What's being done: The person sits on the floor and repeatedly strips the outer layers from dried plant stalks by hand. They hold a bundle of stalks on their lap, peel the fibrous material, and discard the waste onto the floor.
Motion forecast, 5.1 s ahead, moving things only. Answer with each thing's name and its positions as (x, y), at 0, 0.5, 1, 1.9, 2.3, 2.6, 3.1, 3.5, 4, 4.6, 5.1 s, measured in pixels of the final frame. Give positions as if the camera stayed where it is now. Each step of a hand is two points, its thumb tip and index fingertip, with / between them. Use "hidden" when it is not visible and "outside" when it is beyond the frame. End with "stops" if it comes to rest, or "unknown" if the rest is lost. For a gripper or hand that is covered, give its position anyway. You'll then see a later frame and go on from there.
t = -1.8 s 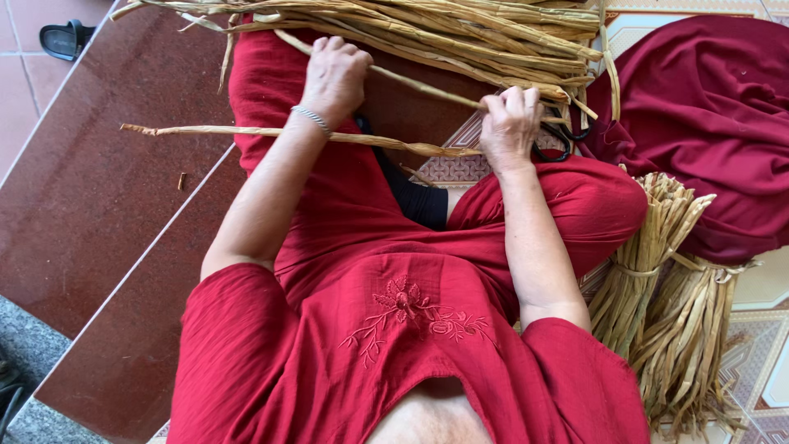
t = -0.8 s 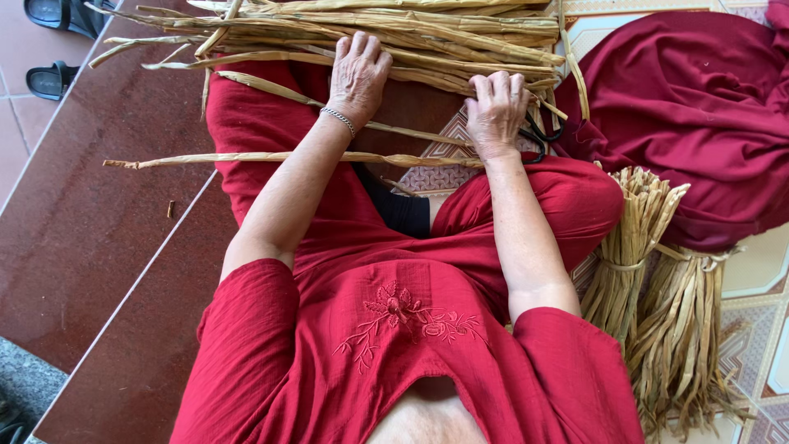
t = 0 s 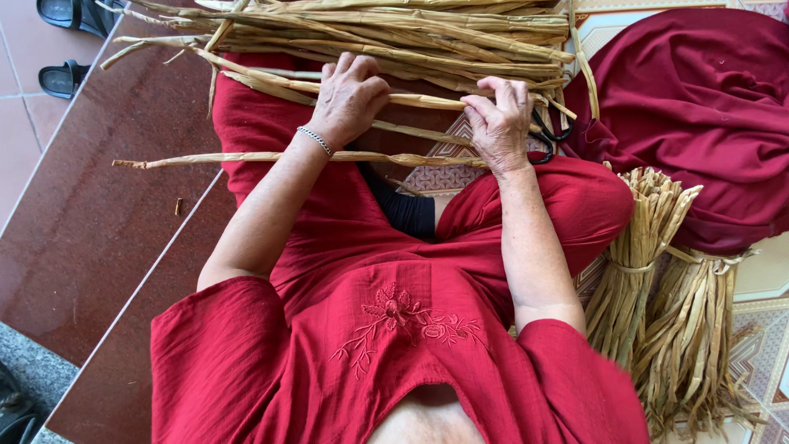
long tan dried stalk: (370, 96) (372, 93) (374, 123) (378, 157) (391, 161) (390, 156) (356, 118) (358, 117) (365, 101) stops
thin greenish dried stalk: hidden hidden hidden hidden hidden hidden hidden hidden (404, 63) (391, 79) (389, 85)
left hand: (389, 100)/(386, 91) (409, 96)/(405, 88) (404, 118)/(408, 124) (435, 141)/(440, 108) (441, 143)/(446, 125) (434, 132)/(430, 126) (372, 121)/(377, 115) (386, 117)/(384, 103) (404, 65)/(409, 56) (410, 87)/(409, 78) (413, 100)/(423, 83)
right hand: (467, 108)/(469, 102) (467, 114)/(462, 105) (464, 110)/(460, 108) (458, 123)/(457, 118) (455, 131)/(456, 123) (443, 130)/(445, 128) (469, 129)/(466, 121) (461, 142)/(462, 130) (507, 96)/(518, 69) (487, 112)/(485, 108) (472, 122)/(470, 118)

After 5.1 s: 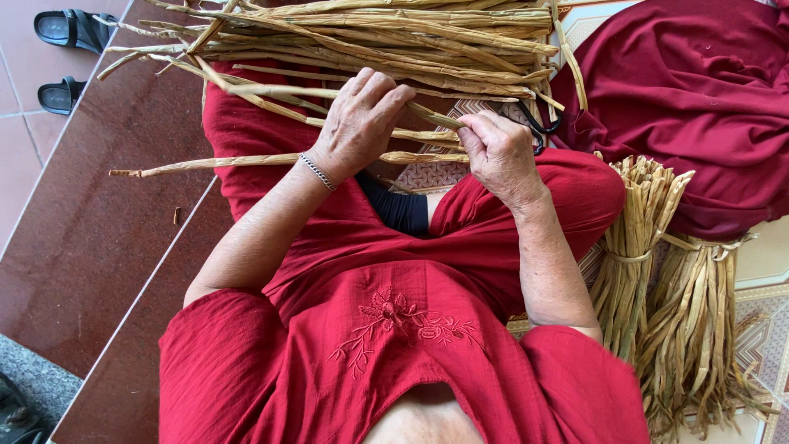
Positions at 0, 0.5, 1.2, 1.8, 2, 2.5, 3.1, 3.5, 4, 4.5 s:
thin greenish dried stalk: (376, 96) (367, 122) (363, 168) (359, 173) (346, 152) (353, 136) (384, 142) stops
long golden dried stalk: hidden hidden hidden hidden hidden (384, 58) (367, 76) (363, 81) (361, 88) (341, 124)
left hand: (401, 109)/(409, 92) (411, 122)/(404, 111) (424, 146)/(433, 120) (435, 142)/(429, 135) (400, 139)/(410, 125) (357, 142)/(348, 137) (402, 99)/(412, 51) (400, 94)/(404, 81) (391, 101)/(402, 83) (392, 118)/(388, 109)
right hand: (462, 127)/(460, 123) (442, 132)/(444, 119) (455, 128)/(449, 128) (444, 139)/(438, 132) (422, 142)/(422, 136) (492, 86)/(495, 78) (496, 106)/(490, 101) (478, 126)/(467, 107) (469, 127)/(465, 126) (452, 126)/(444, 112)

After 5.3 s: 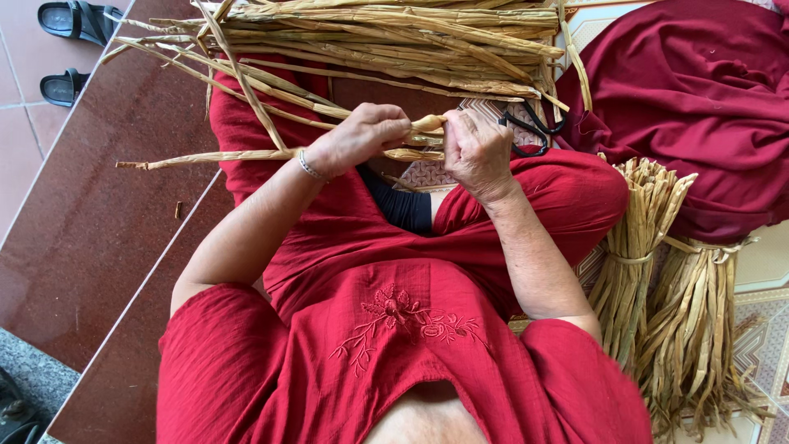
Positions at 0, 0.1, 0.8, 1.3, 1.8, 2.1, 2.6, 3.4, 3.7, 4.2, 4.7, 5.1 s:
long golden dried stalk: (339, 146) (340, 147) (339, 148) (344, 152) (342, 121) (341, 101) (338, 103) (332, 107) (332, 115) (332, 115) (348, 140) (343, 111)
left hand: (409, 124)/(407, 131) (413, 121)/(412, 128) (425, 140)/(420, 125) (417, 135)/(415, 132) (397, 128)/(388, 99) (362, 107)/(359, 93) (374, 115)/(378, 89) (369, 111)/(374, 98) (375, 116)/(376, 107) (382, 116)/(384, 105) (402, 125)/(406, 137) (395, 115)/(392, 99)
right hand: (451, 117)/(448, 114) (450, 116)/(447, 111) (447, 123)/(444, 118) (429, 136)/(427, 133) (461, 107)/(452, 108) (488, 121)/(490, 92) (436, 132)/(430, 117) (432, 129)/(427, 116) (443, 126)/(439, 121) (440, 126)/(432, 113) (453, 115)/(447, 109) (441, 125)/(443, 121)

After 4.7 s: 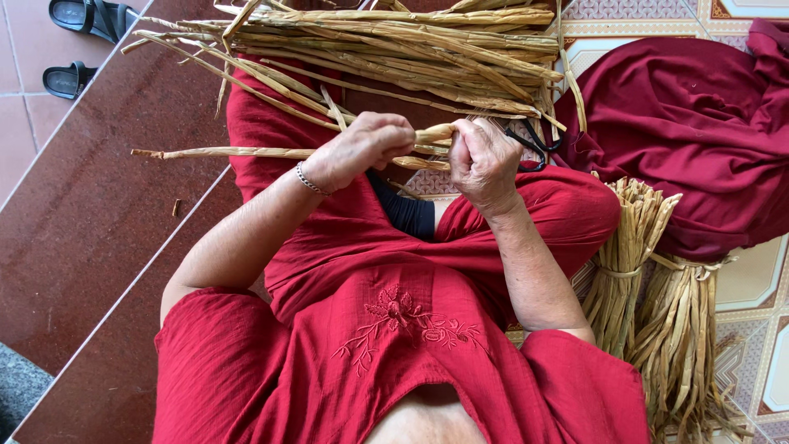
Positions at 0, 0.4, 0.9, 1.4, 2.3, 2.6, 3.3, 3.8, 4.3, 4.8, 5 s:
long golden dried stalk: (364, 142) (363, 113) (367, 151) (372, 155) (315, 81) (329, 107) (310, 121) (298, 116) stops
thick dried stalk with white tip: hidden hidden hidden hidden hidden hidden (407, 73) (400, 88) (407, 96) (403, 83) (402, 98)
left hand: (411, 133)/(413, 145) (407, 122)/(405, 107) (434, 157)/(436, 138) (444, 156)/(453, 136) (364, 103)/(349, 93) (327, 111)/(319, 110) (357, 128)/(355, 122) (415, 113)/(416, 57) (436, 113)/(441, 85) (410, 98)/(426, 67) (409, 106)/(420, 91)
right hand: (461, 127)/(456, 120) (449, 135)/(451, 132) (462, 140)/(457, 135) (459, 146)/(461, 148) (496, 119)/(514, 104) (460, 132)/(461, 128) (484, 106)/(485, 101) (508, 111)/(509, 99) (493, 140)/(500, 108) (482, 138)/(482, 121) (502, 130)/(496, 129)

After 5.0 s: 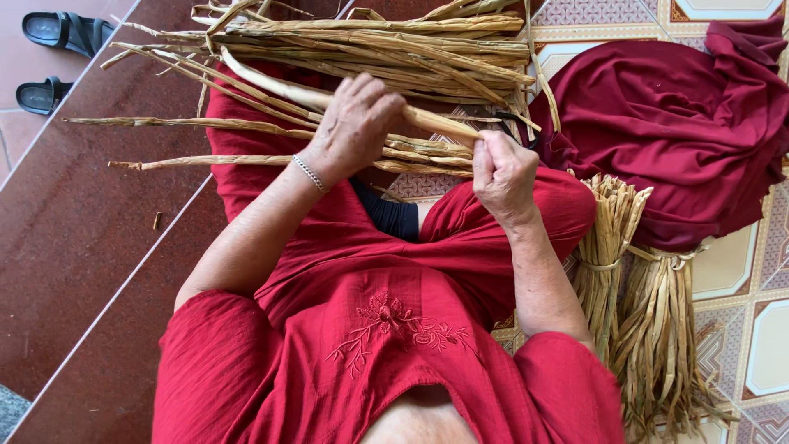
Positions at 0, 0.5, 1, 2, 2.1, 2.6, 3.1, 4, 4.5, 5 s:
thick dried stalk with white tip: (385, 109) (378, 107) (376, 148) (387, 162) (387, 162) (389, 161) (373, 122) (403, 92) (403, 85) (443, 127)
left hand: (392, 116)/(402, 102) (395, 120)/(397, 92) (404, 143)/(406, 150) (438, 170)/(447, 126) (443, 169)/(451, 127) (445, 147)/(435, 140) (390, 134)/(387, 116) (394, 103)/(412, 79) (408, 89)/(404, 52) (435, 138)/(434, 129)
right hand: (482, 138)/(477, 137) (446, 147)/(449, 132) (461, 133)/(462, 128) (459, 140)/(457, 129) (459, 140)/(458, 127) (446, 145)/(448, 144) (498, 128)/(501, 115) (467, 119)/(464, 109) (454, 114)/(457, 95) (472, 111)/(473, 104)

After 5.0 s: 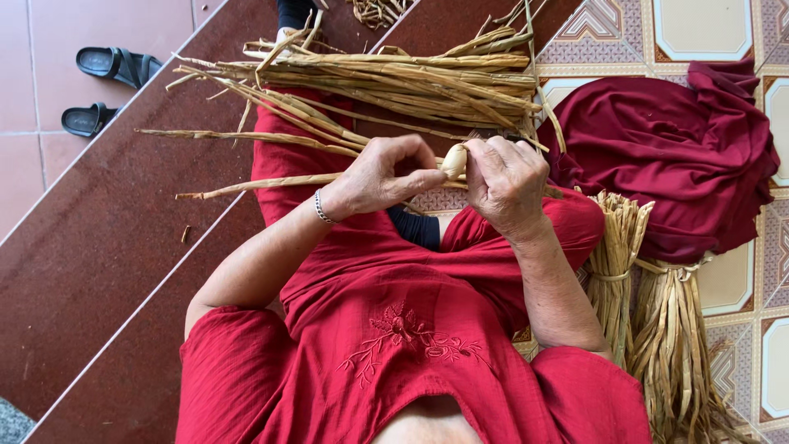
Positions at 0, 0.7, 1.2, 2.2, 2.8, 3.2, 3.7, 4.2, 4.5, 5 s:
thick dried stalk with white tip: (444, 164) (446, 166) (379, 138) (363, 189) (395, 177) (395, 177) (395, 177) (395, 177) hidden hidden
flat tan dried stalk: hidden hidden hidden (400, 108) (392, 112) (404, 138) (403, 150) (377, 156) (382, 153) (379, 180)
left hand: (437, 176)/(435, 168) (447, 168)/(445, 167) (372, 145)/(373, 140) (371, 190)/(367, 184) (393, 149)/(400, 111) (409, 146)/(415, 131) (411, 150)/(413, 155) (401, 159)/(396, 155) (398, 154)/(396, 155) (403, 168)/(402, 178)
right hand: (469, 151)/(470, 145) (458, 163)/(459, 164) (485, 157)/(487, 143) (471, 143)/(480, 133) (485, 135)/(487, 132) (479, 149)/(483, 141) (475, 146)/(472, 146) (462, 156)/(456, 156) (438, 164)/(437, 150) (443, 156)/(440, 153)

